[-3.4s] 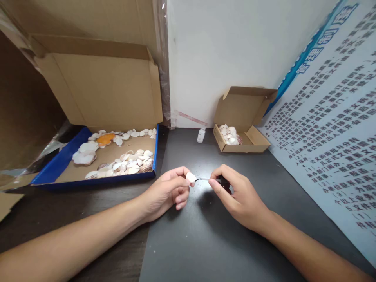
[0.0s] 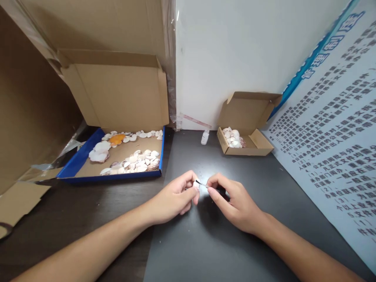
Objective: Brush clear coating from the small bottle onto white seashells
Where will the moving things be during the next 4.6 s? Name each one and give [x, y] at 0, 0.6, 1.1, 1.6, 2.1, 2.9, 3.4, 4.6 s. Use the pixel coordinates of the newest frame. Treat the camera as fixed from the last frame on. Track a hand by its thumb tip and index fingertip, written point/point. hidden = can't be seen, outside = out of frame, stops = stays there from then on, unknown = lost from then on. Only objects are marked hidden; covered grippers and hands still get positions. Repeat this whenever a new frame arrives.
small brush with black cap handle: [212, 188] [224, 173] [234, 165] [239, 164] [234, 167] [229, 160] [224, 158] [224, 156]
small clear bottle: [205, 137] [205, 137] [205, 136] [209, 158] [212, 166] stops
white seashell: [196, 185] [194, 167] hidden hidden hidden hidden hidden hidden
left hand: [204, 186]/[197, 190] [195, 169]/[197, 170] [209, 141]/[204, 136] [211, 164]/[206, 160] [210, 168]/[207, 165] [209, 170]/[206, 167] [212, 171]/[207, 168] [212, 172]/[206, 169]
right hand: [210, 189]/[209, 193] [222, 172]/[221, 179] [231, 163]/[229, 168] [236, 163]/[236, 167] [231, 168]/[233, 171] [228, 157]/[230, 163] [226, 160]/[223, 160] [223, 155]/[226, 161]

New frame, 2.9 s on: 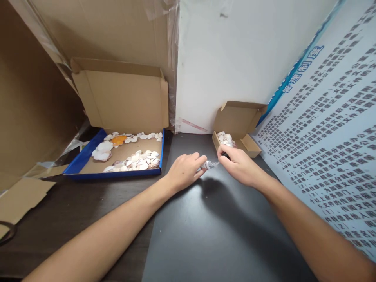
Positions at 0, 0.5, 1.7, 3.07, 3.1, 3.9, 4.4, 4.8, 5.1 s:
right hand: [221, 157]/[222, 162] [219, 159]/[217, 159] [216, 155]/[219, 159] [226, 154]/[227, 156] [225, 154]/[226, 157] [217, 159]/[218, 161] [212, 161]/[215, 161] [213, 161]/[217, 161] [219, 159]/[222, 161]

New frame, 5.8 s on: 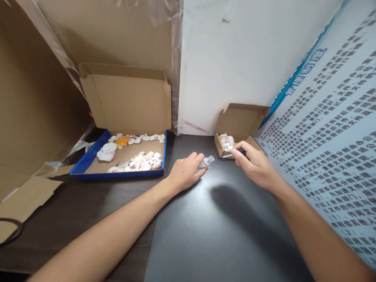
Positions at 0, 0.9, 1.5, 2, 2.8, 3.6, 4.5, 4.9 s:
small brush with black cap handle: [237, 153] [230, 159] [219, 169] [211, 177] [208, 181] [208, 183] stops
small clear bottle: [206, 162] [204, 146] stops
white seashell: hidden hidden [188, 172] [189, 176] [192, 181] stops
left hand: [207, 168]/[201, 166] [205, 152]/[202, 152] [192, 172]/[189, 173] [195, 176]/[189, 180] [198, 184]/[191, 186] [196, 186]/[190, 185] stops
right hand: [230, 151]/[233, 157] [227, 158]/[228, 164] [216, 169]/[216, 173] [208, 178]/[207, 183] [207, 183]/[205, 186] [207, 184]/[205, 188] [208, 184]/[208, 190] [208, 185]/[209, 192]

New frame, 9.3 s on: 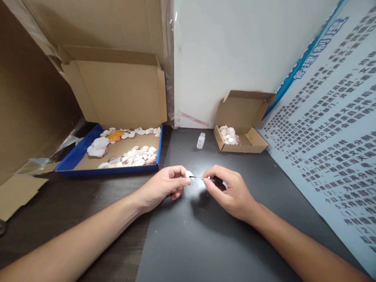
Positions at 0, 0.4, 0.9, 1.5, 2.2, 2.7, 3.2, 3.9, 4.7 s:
left hand: [194, 181]/[189, 182] [193, 178]/[189, 180] [192, 175]/[187, 180] [192, 174]/[186, 180] [192, 176]/[186, 180] [193, 177]/[187, 180] stops
right hand: [206, 181]/[204, 185] [206, 177]/[204, 182] [208, 176]/[207, 181] [207, 179]/[204, 183] [209, 179]/[209, 186] [208, 180]/[209, 189] [209, 179]/[211, 187] [209, 179]/[212, 189] [211, 180]/[214, 189]

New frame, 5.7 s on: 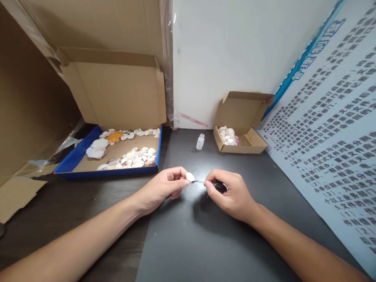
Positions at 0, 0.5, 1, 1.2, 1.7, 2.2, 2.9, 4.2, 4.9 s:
small brush with black cap handle: [210, 183] [213, 179] [209, 186] [211, 182] [210, 182] [209, 185] [210, 180] [208, 191] [211, 184]
white seashell: [190, 177] [192, 182] [192, 184] stops
left hand: [193, 181]/[189, 183] [196, 186]/[187, 189] [196, 188]/[188, 190] [196, 189]/[189, 190] [196, 189]/[189, 190] [196, 188]/[189, 190] [196, 188]/[189, 190] [194, 191]/[189, 191] [194, 191]/[189, 192]
right hand: [208, 183]/[210, 191] [210, 181]/[211, 187] [207, 185]/[208, 191] [208, 183]/[209, 189] [208, 184]/[209, 189] [207, 185]/[208, 190] [208, 182]/[208, 187] [205, 192]/[208, 198] [208, 186]/[209, 191]

